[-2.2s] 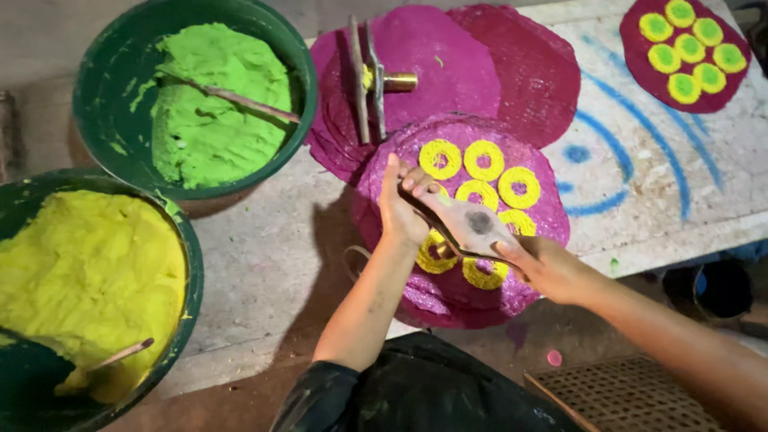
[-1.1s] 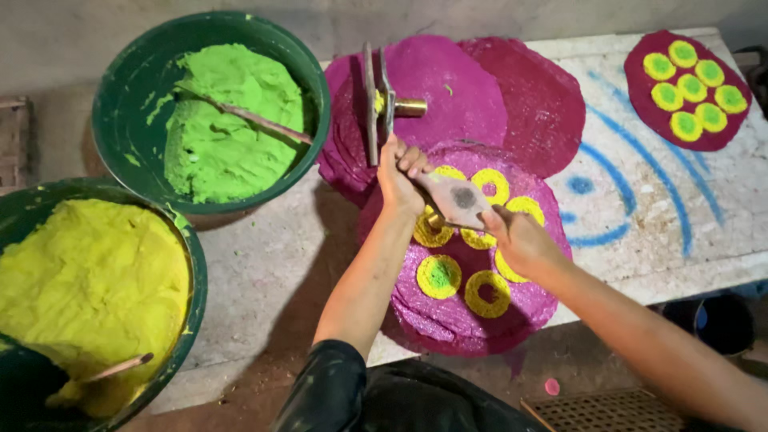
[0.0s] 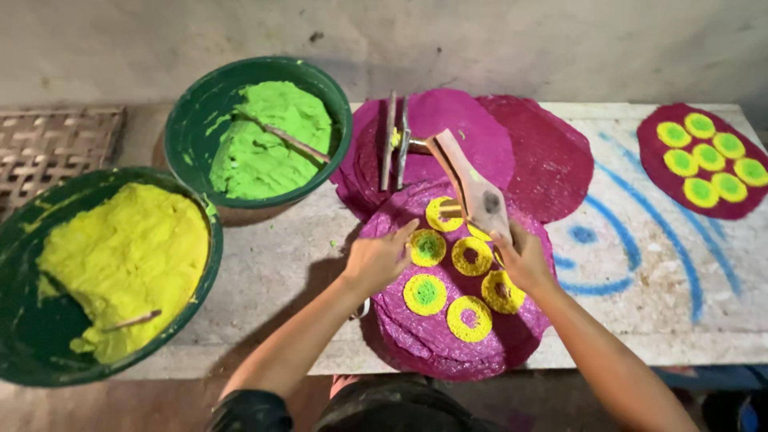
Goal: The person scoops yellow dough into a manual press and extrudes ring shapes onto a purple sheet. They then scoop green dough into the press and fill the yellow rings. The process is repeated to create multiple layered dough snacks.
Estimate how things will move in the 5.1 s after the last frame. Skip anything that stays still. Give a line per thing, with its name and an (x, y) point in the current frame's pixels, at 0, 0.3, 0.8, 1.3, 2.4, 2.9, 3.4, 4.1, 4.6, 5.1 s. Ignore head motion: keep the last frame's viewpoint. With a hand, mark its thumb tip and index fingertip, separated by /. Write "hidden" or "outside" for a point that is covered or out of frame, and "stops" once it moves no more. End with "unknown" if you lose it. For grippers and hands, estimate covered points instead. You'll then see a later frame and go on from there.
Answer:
wooden hand press for green dough: (480, 202) (399, 320) (200, 401) (139, 291) (147, 120) (148, 123) (146, 124) (125, 117) (112, 155) (135, 145)
wooden-handled spatula for green dough: (290, 140) (290, 140) (290, 140) (290, 140) (281, 140) (256, 155) (231, 172) (224, 147) (195, 133) (220, 124)
left hand: (412, 251)/(413, 218) (427, 346)/(436, 340) (206, 378)/(231, 362) (167, 324)/(191, 314) (165, 125)/(155, 117) (165, 128)/(149, 114) (160, 127)/(149, 117) (143, 114)/(135, 109) (132, 165)/(125, 131) (154, 155)/(149, 135)
right hand: (493, 232)/(490, 221) (446, 357)/(458, 313) (266, 410)/(294, 381) (200, 238)/(165, 222) (295, 154)/(295, 143) (257, 113)/(264, 117) (239, 175)/(236, 174) (228, 152)/(236, 155) (189, 127)/(207, 133) (208, 137)/(216, 132)

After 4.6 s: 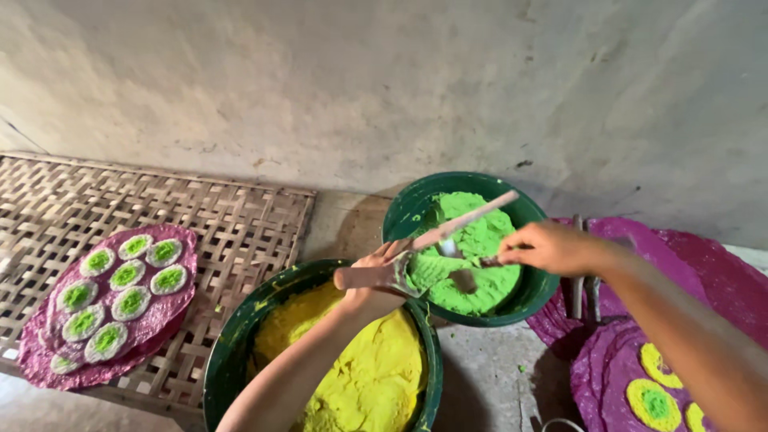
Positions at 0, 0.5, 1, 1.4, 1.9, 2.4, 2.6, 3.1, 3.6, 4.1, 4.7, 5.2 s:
wooden hand press for green dough: (403, 266) (400, 250) (418, 232) (421, 239) (417, 271) (427, 269) (413, 259) (421, 236) (441, 247) (458, 242) (435, 211) (424, 194)
wooden-handled spatula for green dough: (492, 260) (531, 260) (491, 279) (506, 272) (545, 274) (522, 267) (538, 261) (569, 247) (549, 263) (542, 259) (487, 270) (485, 272)
left hand: (422, 280)/(418, 245) (418, 263)/(410, 242) (434, 246)/(409, 206) (430, 254)/(427, 224) (436, 291)/(437, 273) (456, 287)/(451, 257) (435, 267)/(428, 246) (442, 241)/(438, 216) (451, 250)/(459, 223) (473, 245)/(477, 215) (449, 226)/(435, 192) (432, 209)/(407, 180)
right hand: (496, 257)/(496, 259) (519, 271)/(514, 263) (498, 298)/(490, 275) (510, 288)/(504, 278) (506, 280)/(498, 271) (470, 285)/(469, 280) (513, 269)/(496, 263) (543, 251)/(537, 252) (510, 269)/(504, 267) (495, 258)/(495, 254) (496, 289)/(487, 270) (492, 285)/(484, 275)

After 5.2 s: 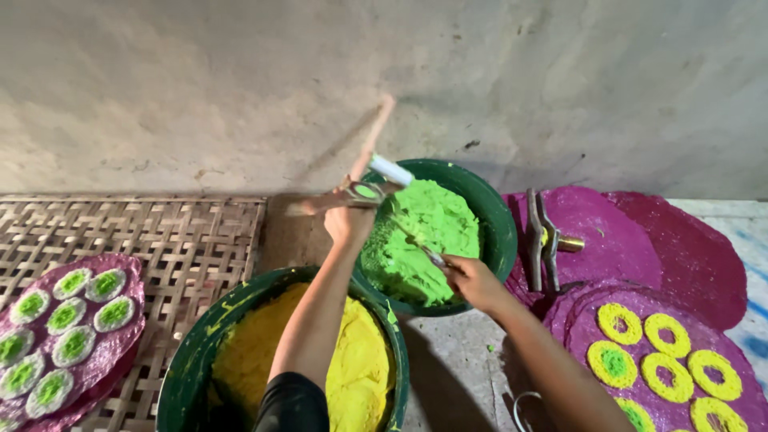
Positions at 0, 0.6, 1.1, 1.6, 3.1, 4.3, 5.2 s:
wooden hand press for green dough: (365, 190) (496, 370) outside outside outside (733, 317) outside
wooden-handled spatula for green dough: (436, 258) (449, 268) stops
left hand: (375, 204)/(346, 177) (489, 396)/(491, 368) outside (719, 349)/outside (696, 294)/(722, 304) (655, 240)/(677, 251) (693, 242)/(713, 255)
right hand: (443, 270)/(436, 261) (612, 381)/(647, 315) outside outside outside outside/(743, 361) outside

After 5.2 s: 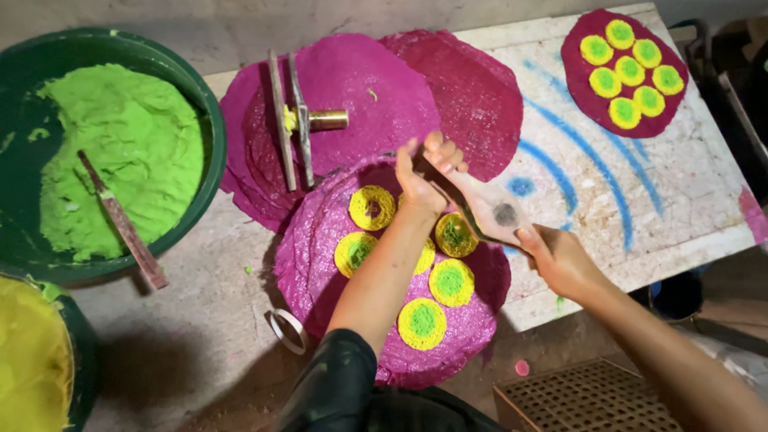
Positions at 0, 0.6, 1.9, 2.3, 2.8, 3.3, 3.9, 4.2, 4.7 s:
wooden hand press for green dough: (492, 212) (447, 192) (373, 179) (380, 111) (415, 111) stops
purple sheet with eight yellow dough rings: (402, 262) (402, 262) (402, 262) (402, 262) (402, 262) (406, 271) (455, 291) (635, 242) (762, 146)
left hand: (413, 136)/(430, 150) (368, 116)/(388, 129) (253, 99)/(293, 111) (310, 272)/(309, 257) (328, 298)/(314, 274) (331, 305)/(332, 277) (365, 289)/(369, 248) (530, 213)/(539, 183) (671, 125)/(681, 98)
right hand: (521, 231)/(520, 253) (476, 206)/(472, 210) (407, 189)/(399, 183) (402, 131)/(424, 117) (466, 175)/(469, 154) (482, 261)/(490, 256) (513, 265)/(506, 242) (697, 221)/(698, 199) outside

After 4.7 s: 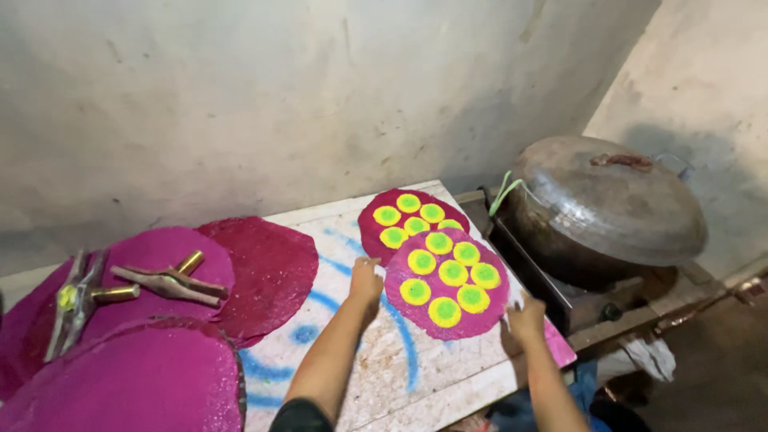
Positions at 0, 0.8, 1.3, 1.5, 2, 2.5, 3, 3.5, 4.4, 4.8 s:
wooden hand press for yellow dough: (76, 300) (76, 300) (76, 300) (76, 300) (79, 301) (42, 266) outside outside outside (161, 359)
purple sheet with eight yellow dough rings: (449, 282) (322, 300) stops
left hand: (382, 271)/(385, 249) outside outside outside outside outside outside outside outside outside
right hand: (502, 296)/(517, 277) (221, 425)/(212, 392) outside outside/(115, 411) (52, 332)/(85, 291) (82, 293)/(68, 291) outside (49, 419)/outside (66, 428)/outside (169, 369)/(194, 403)

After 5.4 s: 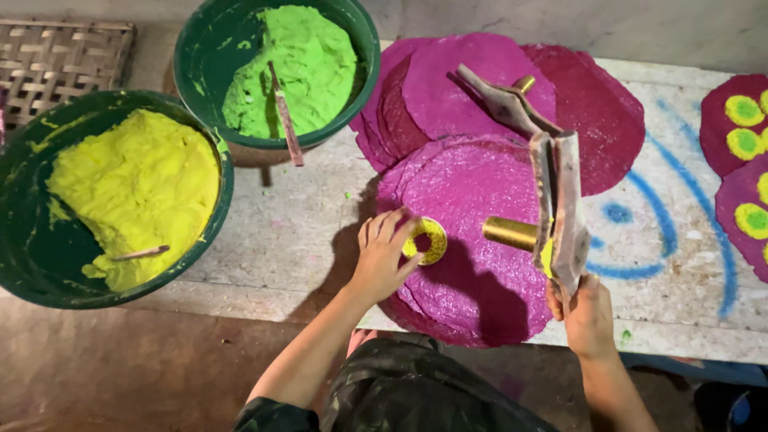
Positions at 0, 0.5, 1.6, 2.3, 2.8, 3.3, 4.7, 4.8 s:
wooden hand press for yellow dough: (558, 238) (582, 245) (153, 377) outside outside outside outside outside
wooden-handled spatula for yellow dough: (140, 253) (140, 253) (140, 253) (140, 253) (140, 253) (90, 183) (86, 168) (92, 148)
white ring mold: (424, 240) (430, 226) (433, 193) (433, 193) (433, 193) hidden hidden hidden
left hand: (422, 259)/(414, 223) (444, 249)/(418, 179) (225, 339)/(241, 329) (40, 230)/(54, 232) outside outside (16, 210)/outside outside
right hand: (600, 278)/(552, 285) (603, 295)/(556, 290) (375, 401)/(414, 364) (6, 149)/outside (81, 228)/(57, 208) (64, 186)/(51, 188) (11, 188)/(1, 182) (19, 163)/(11, 154)

